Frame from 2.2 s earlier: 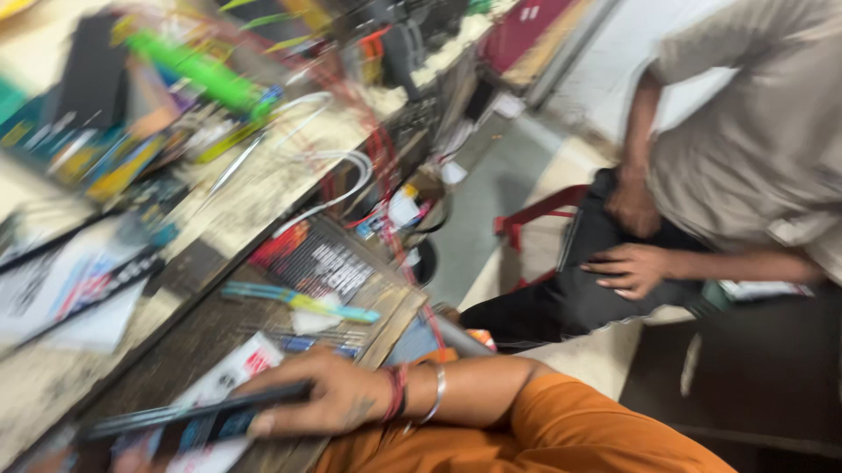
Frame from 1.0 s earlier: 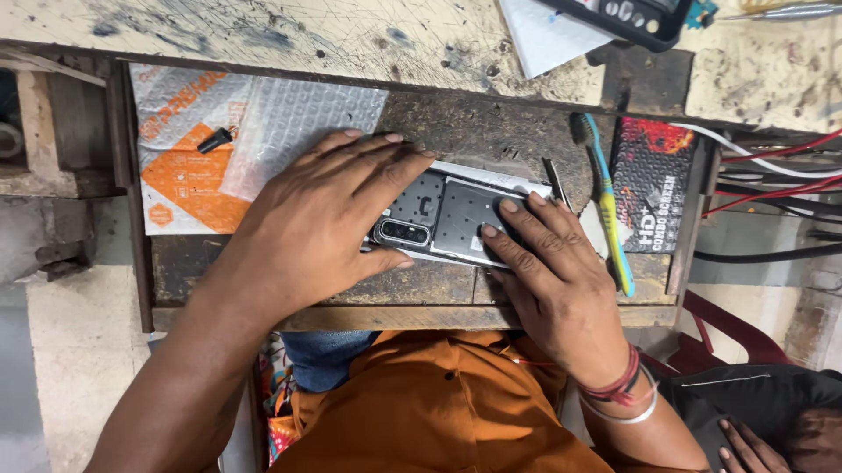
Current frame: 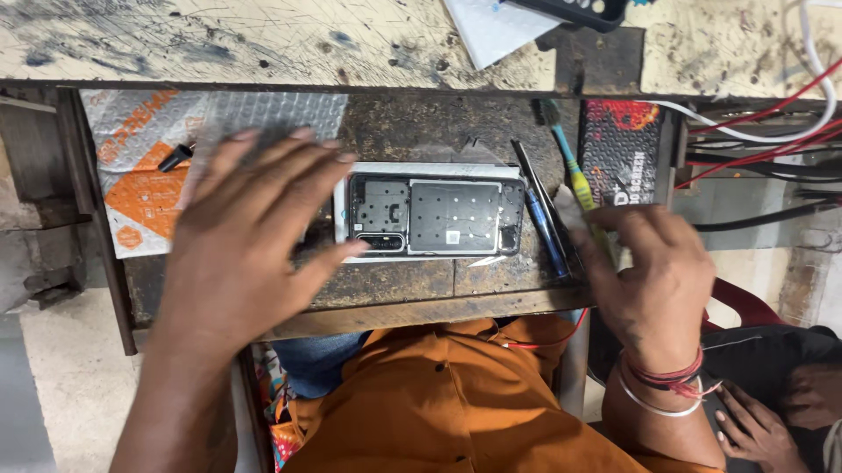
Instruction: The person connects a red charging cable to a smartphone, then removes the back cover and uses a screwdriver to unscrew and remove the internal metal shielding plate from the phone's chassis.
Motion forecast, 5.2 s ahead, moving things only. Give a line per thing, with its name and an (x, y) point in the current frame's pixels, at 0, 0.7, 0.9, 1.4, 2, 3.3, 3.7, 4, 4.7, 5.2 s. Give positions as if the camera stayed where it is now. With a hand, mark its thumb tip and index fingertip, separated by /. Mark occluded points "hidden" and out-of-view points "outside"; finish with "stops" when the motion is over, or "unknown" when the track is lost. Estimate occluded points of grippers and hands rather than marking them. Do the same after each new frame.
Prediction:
blue precision screwdriver: (545, 230) (573, 200) (588, 192) (605, 250) (405, 279) (474, 205) (480, 207) (474, 212) (497, 196) (463, 180)
left hand: (367, 246)/(341, 163) (311, 170)/(310, 116) (296, 142)/(309, 100) (275, 114)/(302, 84) (268, 111)/(269, 95) (382, 218)/(375, 207) (381, 213)/(377, 204) (378, 213)/(373, 206) (380, 216)/(384, 157) (377, 220)/(375, 170)
right hand: (577, 229)/(592, 215) (579, 219)/(584, 195) (604, 218)/(600, 204) (603, 250)/(611, 250) (421, 280)/(444, 261) (498, 202)/(524, 188) (498, 206)/(525, 199) (492, 214)/(525, 205) (498, 189)/(558, 146) (457, 175)/(491, 127)

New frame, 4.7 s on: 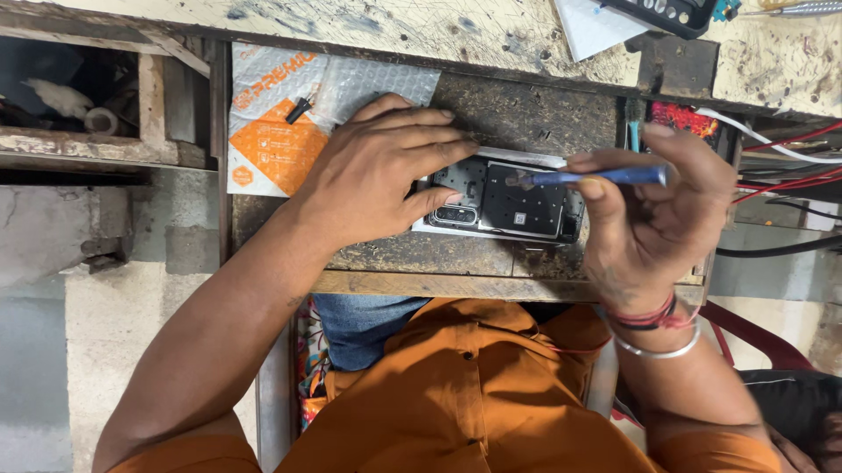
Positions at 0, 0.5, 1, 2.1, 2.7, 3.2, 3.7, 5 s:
blue precision screwdriver: (589, 176) (551, 167) (542, 168) (535, 163) (533, 165) (526, 164) (450, 233) (542, 183)
left hand: (456, 202)/(467, 148) (456, 203)/(459, 159) (460, 202)/(460, 159) (454, 205)/(459, 161) (455, 206)/(460, 158) (456, 200)/(461, 157) (448, 163)/(456, 137) (459, 192)/(453, 180)
right hand: (588, 172)/(650, 136) (541, 164)/(584, 121) (524, 174)/(562, 129) (508, 171)/(526, 126) (512, 175)/(531, 120) (514, 168)/(544, 126) (441, 240)/(466, 215) (537, 180)/(586, 167)

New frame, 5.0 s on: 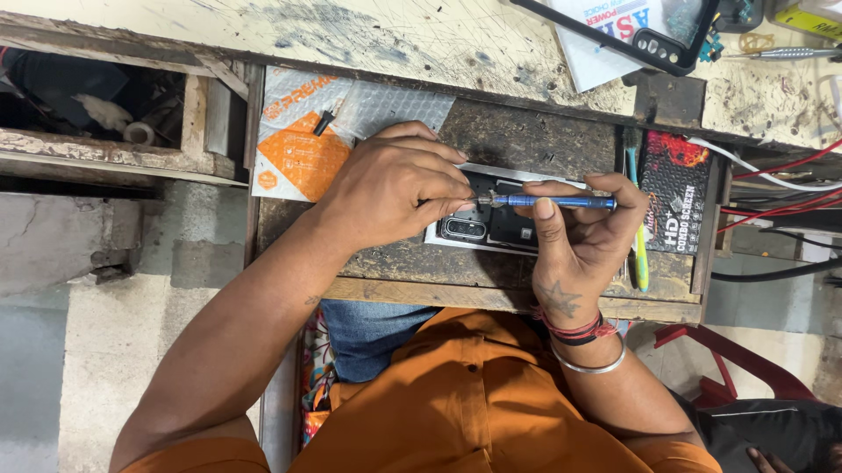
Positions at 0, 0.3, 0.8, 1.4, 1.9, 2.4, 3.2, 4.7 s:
blue precision screwdriver: (547, 201) (543, 208) (538, 215) (661, 212) (657, 222) (644, 225) (624, 223) (626, 219)
right hand: (543, 199)/(588, 188) (535, 208)/(584, 200) (530, 216)/(579, 201) (640, 209)/(728, 196) (628, 223)/(705, 202) (618, 227)/(693, 204) (603, 220)/(647, 195) (607, 216)/(643, 184)

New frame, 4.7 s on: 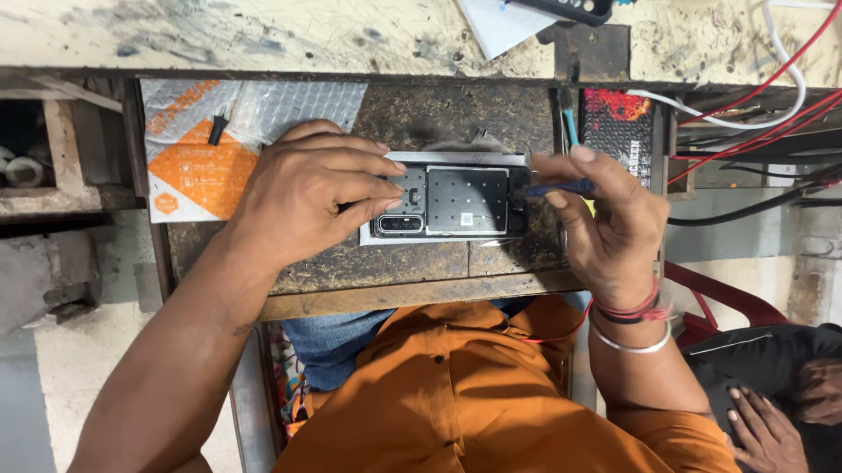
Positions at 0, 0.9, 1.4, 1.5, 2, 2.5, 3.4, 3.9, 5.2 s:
blue precision screwdriver: (560, 188) (568, 183) (562, 183) (568, 181) (567, 180) (557, 181) (462, 193) (469, 186) (591, 159)
left hand: (389, 204)/(391, 193) (389, 204)/(391, 193) (389, 201)/(390, 191) (389, 203)/(391, 193) (390, 202)/(390, 194) (392, 200)/(392, 192) (396, 200)/(386, 182) (398, 219)/(398, 153) (390, 256)/(409, 171)
right hand: (543, 187)/(571, 149) (540, 181)/(578, 139) (545, 179)/(561, 149) (542, 178)/(582, 136) (542, 177)/(582, 134) (547, 182)/(577, 136) (458, 199)/(498, 184) (459, 188)/(496, 173) (566, 159)/(630, 120)

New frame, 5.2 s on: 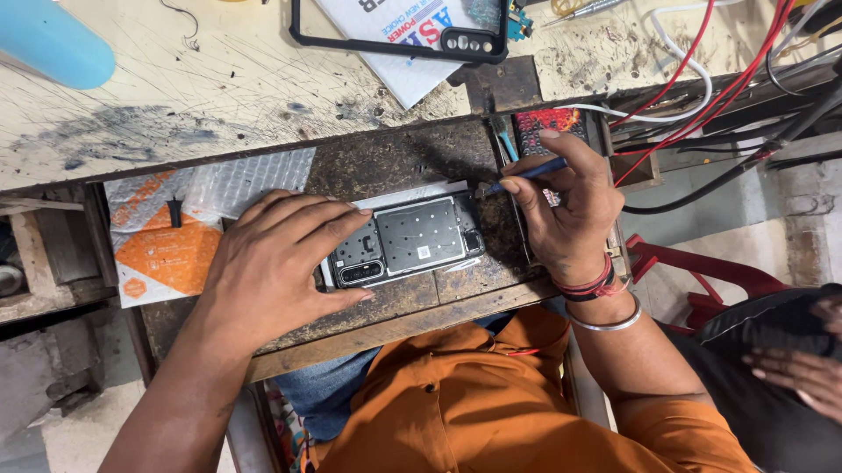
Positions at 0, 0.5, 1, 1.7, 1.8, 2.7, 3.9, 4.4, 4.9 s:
blue precision screwdriver: (526, 175) (512, 184) (506, 173) (505, 173) (499, 177) (574, 187) (365, 284) (427, 231) (421, 231)
left hand: (360, 296)/(362, 215) (361, 299)/(359, 216) (365, 296)/(360, 218) (363, 295)/(360, 218) (363, 297)/(359, 218) (357, 246)/(341, 202) (291, 180)/(293, 164) (364, 256)/(352, 217) (353, 233)/(347, 218)
right hand: (506, 178)/(551, 135) (494, 191)/(514, 153) (492, 179)/(510, 138) (491, 182)/(512, 135) (489, 179)/(505, 136) (558, 184)/(617, 166) (364, 287)/(389, 279) (429, 236)/(459, 230) (425, 237)/(452, 232)

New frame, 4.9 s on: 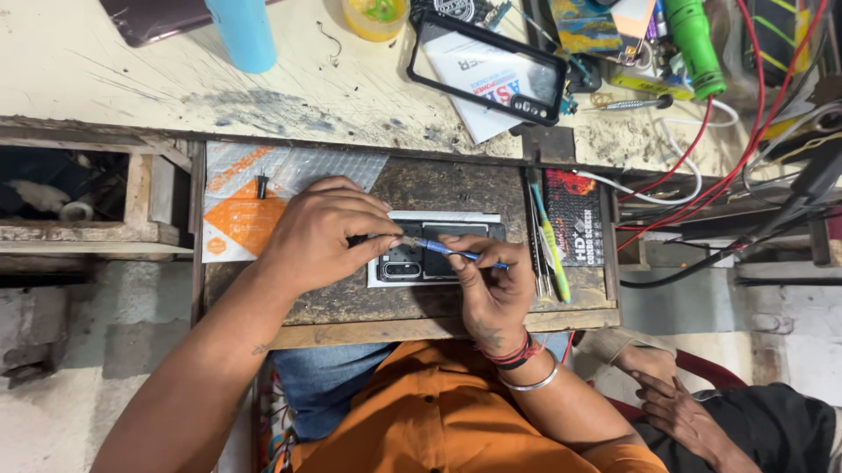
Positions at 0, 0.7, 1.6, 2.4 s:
blue precision screwdriver: (455, 252) (447, 252) (459, 257) (476, 272)
left hand: (398, 242)/(396, 228) (391, 241)/(389, 231) (390, 247)/(389, 235) (399, 257)/(402, 247)
right hand: (457, 258)/(482, 258) (447, 255)/(467, 253) (456, 259)/(485, 254) (469, 275)/(503, 243)

